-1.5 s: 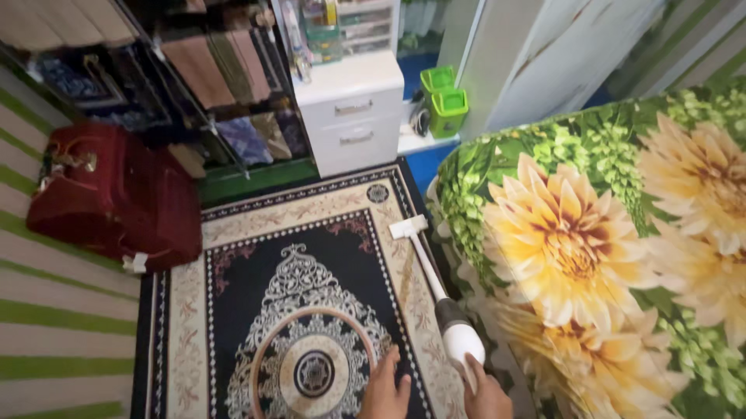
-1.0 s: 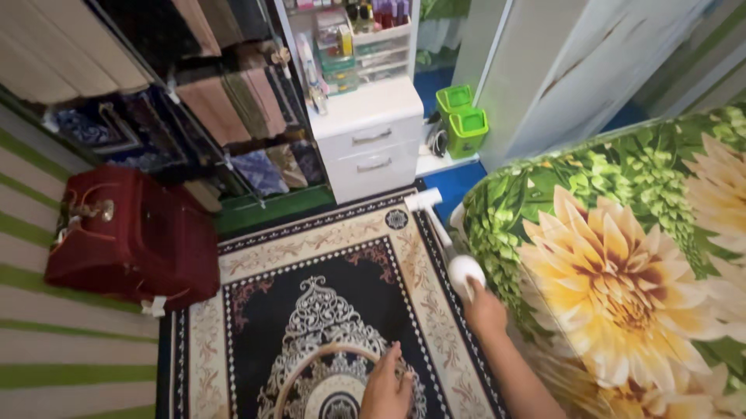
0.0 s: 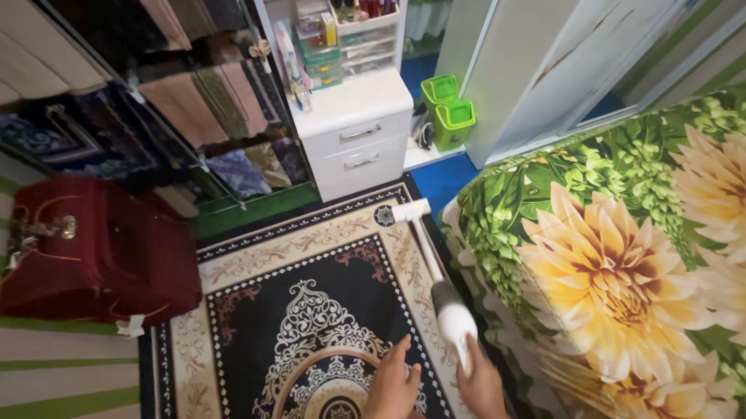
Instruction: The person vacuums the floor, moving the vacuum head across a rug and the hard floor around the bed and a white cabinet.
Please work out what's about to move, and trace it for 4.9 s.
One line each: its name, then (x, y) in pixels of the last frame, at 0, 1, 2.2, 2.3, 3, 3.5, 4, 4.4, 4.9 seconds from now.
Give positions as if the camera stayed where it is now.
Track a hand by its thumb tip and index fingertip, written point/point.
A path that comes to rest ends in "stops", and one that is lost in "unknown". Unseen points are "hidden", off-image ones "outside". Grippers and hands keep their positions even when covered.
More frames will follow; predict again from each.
white stick vacuum cleaner: (444, 294) (421, 386) (348, 310) (346, 321) (324, 310) (320, 383) (281, 304) (307, 409) (249, 307)
left hand: (417, 367)/(406, 336) outside outside outside outside outside outside outside outside
right hand: (460, 364)/(471, 333) outside (367, 364)/(374, 331) (363, 381)/(372, 349) (351, 367)/(355, 333) outside/(356, 418) (306, 357)/(309, 323) outside (276, 354)/(279, 322)

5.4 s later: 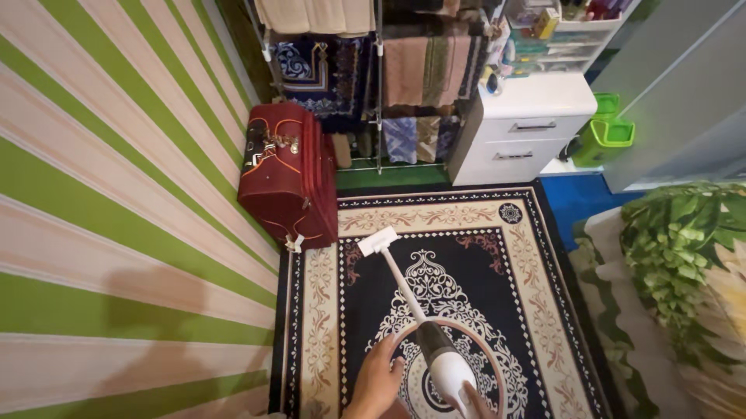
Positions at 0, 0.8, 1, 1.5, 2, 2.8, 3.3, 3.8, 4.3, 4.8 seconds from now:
white stick vacuum cleaner: (431, 338) (414, 307) (410, 308) (394, 253) (413, 303) (457, 398) (427, 321) (443, 399) (422, 331) (432, 377)
left hand: (401, 358)/(392, 333) (395, 351)/(384, 329) (398, 353)/(393, 328) (395, 364)/(386, 339) (410, 367)/(398, 342) outside outside outside outside outside
right hand: (467, 395)/(473, 359) (447, 379)/(449, 338) (444, 387)/(442, 343) (417, 303)/(420, 277) (440, 374)/(442, 338) outside (449, 377)/(454, 343) outside (441, 391)/(449, 360) outside/(465, 416)

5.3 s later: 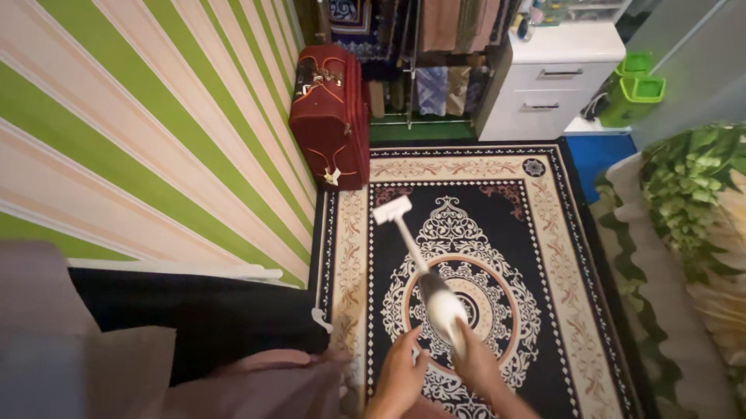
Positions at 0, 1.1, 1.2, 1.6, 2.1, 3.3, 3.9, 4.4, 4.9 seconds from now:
white stick vacuum cleaner: (431, 285) (434, 351) (430, 333) (388, 261) (407, 336) (402, 372) (491, 413) (466, 261) (505, 330)
left hand: (425, 354)/(416, 330) (410, 392)/(400, 372) (410, 396)/(400, 375) (401, 395)/(390, 373) (389, 402)/(379, 378) outside outside outside/(414, 396) (460, 365)/(453, 344)
right hand: (457, 352)/(461, 319) outside/(474, 380) (479, 411)/(470, 369) (411, 309)/(412, 279) (454, 410)/(444, 368) outside/(433, 398) outside (480, 311)/(485, 286) (533, 417)/(535, 372)

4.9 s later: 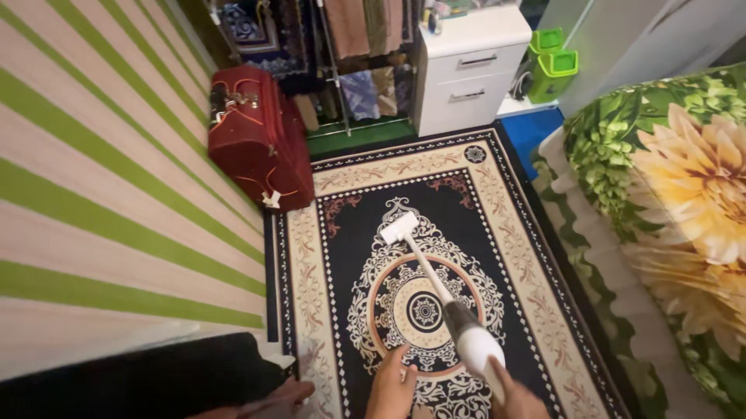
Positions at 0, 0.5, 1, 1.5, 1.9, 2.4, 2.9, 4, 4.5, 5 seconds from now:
white stick vacuum cleaner: (458, 317) (444, 220) (447, 309) (398, 216) (397, 290) (369, 209) (372, 249) (474, 243) (493, 302) (500, 224)
left hand: (414, 366)/(405, 345) (427, 334)/(420, 313) (392, 317)/(388, 299) (377, 306)/(375, 286) (356, 305)/(352, 286) (356, 293)/(353, 273) (336, 293)/(334, 274) (392, 302)/(393, 286) (429, 278)/(431, 263) (454, 246)/(457, 232)
right hand: (494, 398)/(490, 353) (461, 266)/(466, 241) (484, 375)/(481, 334) (412, 268)/(418, 239) (420, 374)/(421, 325) (385, 256)/(390, 230) (392, 313)/(396, 282) (472, 297)/(486, 278) (502, 371)/(515, 343) (498, 277)/(511, 255)

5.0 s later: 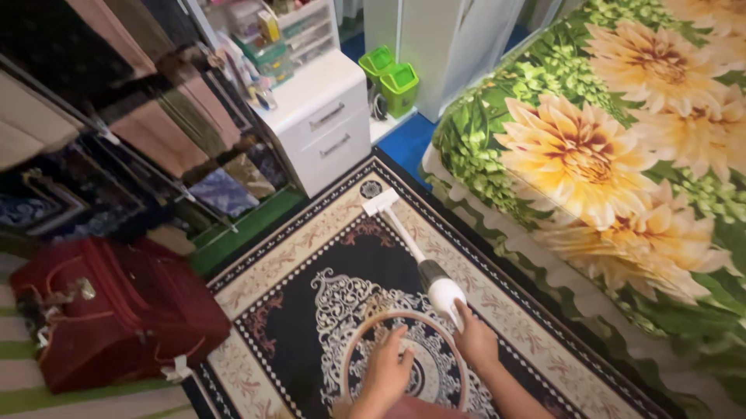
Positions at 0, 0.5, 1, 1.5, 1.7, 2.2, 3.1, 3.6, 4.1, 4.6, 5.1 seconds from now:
white stick vacuum cleaner: (432, 274) (411, 270) (382, 153) (361, 129) (372, 114) (347, 106) (415, 102) (412, 97) (421, 109) (463, 68) (480, 48)
left hand: (410, 349)/(404, 326) (309, 280)/(307, 264) (303, 185)/(307, 173) (310, 142)/(316, 137) (315, 125)/(321, 115) (295, 108)/(305, 101) (323, 111)/(331, 106) (360, 87)/(368, 83) (370, 82)/(376, 78) (401, 66)/(407, 62) (457, 4)/outside
right hand: (459, 330)/(458, 300) (422, 326)/(430, 296) (378, 196)/(392, 180) (344, 155)/(360, 157) (359, 135)/(374, 134) (328, 126)/(347, 129) (393, 123)/(414, 128) (393, 116)/(414, 120) (400, 129)/(421, 138) (440, 94)/(462, 90) (463, 64)/(479, 65)

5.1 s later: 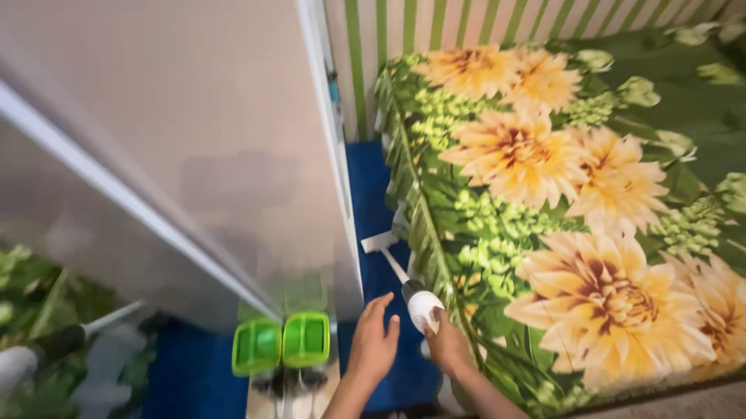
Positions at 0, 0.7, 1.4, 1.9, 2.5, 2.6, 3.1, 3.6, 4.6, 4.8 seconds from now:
white stick vacuum cleaner: (414, 291) (408, 251) (417, 204) (403, 189) (424, 230) (417, 218) (417, 221) (407, 190) (412, 222) (419, 244)
left hand: (394, 319)/(388, 297) (422, 270)/(426, 259) (411, 236)/(407, 221) (430, 305)/(421, 290) (446, 346)/(437, 327) (444, 347)/(436, 330) (440, 354)/(432, 340) (434, 350)/(430, 335) (427, 357)/(420, 341) (428, 357)/(421, 339)
right hand: (426, 332)/(436, 310) (421, 268)/(430, 252) (420, 209)/(424, 196) (409, 216)/(414, 199) (437, 268)/(443, 251) (427, 251)/(434, 236) (425, 258)/(434, 243) (413, 219)/(419, 208) (417, 257)/(424, 244) (429, 284)/(435, 267)

